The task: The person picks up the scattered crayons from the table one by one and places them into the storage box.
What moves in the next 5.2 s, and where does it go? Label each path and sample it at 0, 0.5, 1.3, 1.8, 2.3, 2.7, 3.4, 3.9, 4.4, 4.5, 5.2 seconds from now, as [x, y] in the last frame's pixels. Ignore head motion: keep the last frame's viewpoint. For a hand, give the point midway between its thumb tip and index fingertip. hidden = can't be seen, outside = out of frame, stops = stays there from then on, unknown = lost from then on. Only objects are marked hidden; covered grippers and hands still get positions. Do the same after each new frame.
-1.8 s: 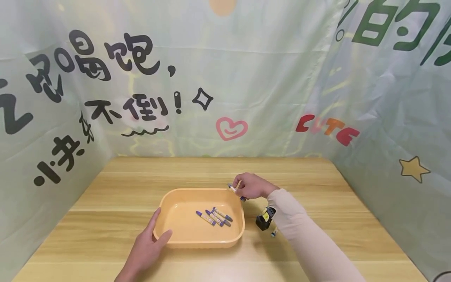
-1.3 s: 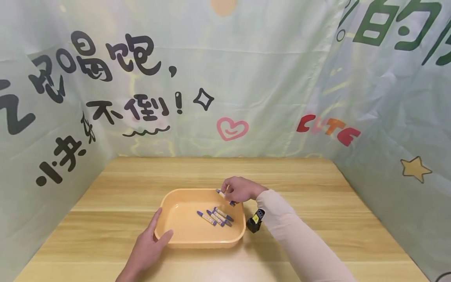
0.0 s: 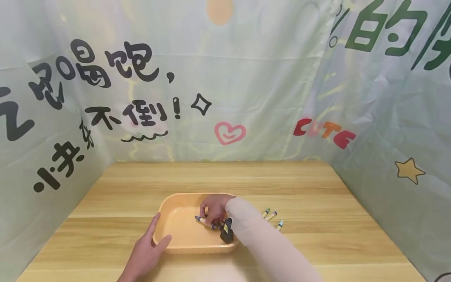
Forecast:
light blue crayon: [279, 227] [279, 227] [279, 227] [279, 227] [279, 227] [272, 225] [275, 223] [267, 215] [247, 202] [241, 198] [225, 194]
right hand: [208, 224] [209, 226] [208, 211] [244, 205] [279, 217] [281, 222] [284, 223] [274, 214] [252, 201] [246, 198] [226, 194]

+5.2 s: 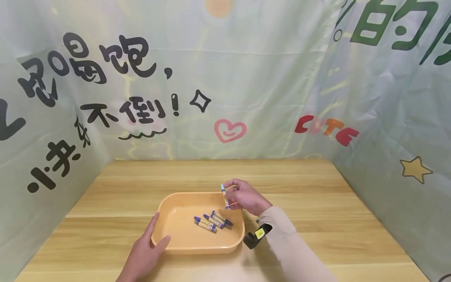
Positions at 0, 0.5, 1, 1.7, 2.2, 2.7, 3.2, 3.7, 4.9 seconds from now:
light blue crayon: [225, 197] [210, 209] [204, 223] [205, 231] [199, 241] stops
yellow crayon: [271, 216] [271, 216] [271, 216] [271, 216] [271, 216] [271, 216] [271, 216] [271, 216] [275, 208]
right hand: [227, 194] [210, 208] [204, 224] [206, 232] [204, 219] [221, 200] [252, 199] [273, 211] [278, 205]

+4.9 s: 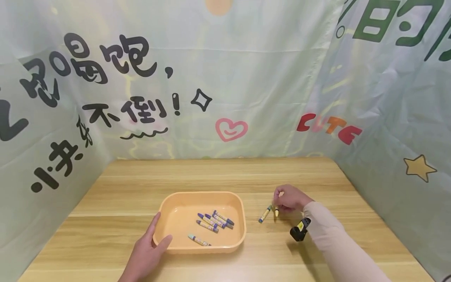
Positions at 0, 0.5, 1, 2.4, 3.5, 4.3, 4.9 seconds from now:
yellow crayon: [276, 208] [266, 200] [250, 197] [212, 217] [205, 229] [202, 237] [202, 237]
right hand: [280, 204] [267, 194] [249, 193] [212, 217] [206, 228] [218, 202] [252, 198]

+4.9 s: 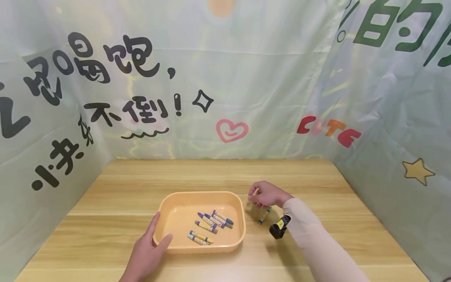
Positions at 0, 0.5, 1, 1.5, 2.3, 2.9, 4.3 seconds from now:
green crayon: [264, 215] [264, 216] [265, 216] [262, 204] [246, 195] [227, 198] [188, 219]
right hand: [253, 199] [264, 210] [266, 212] [265, 203] [247, 193] [227, 197] [189, 219]

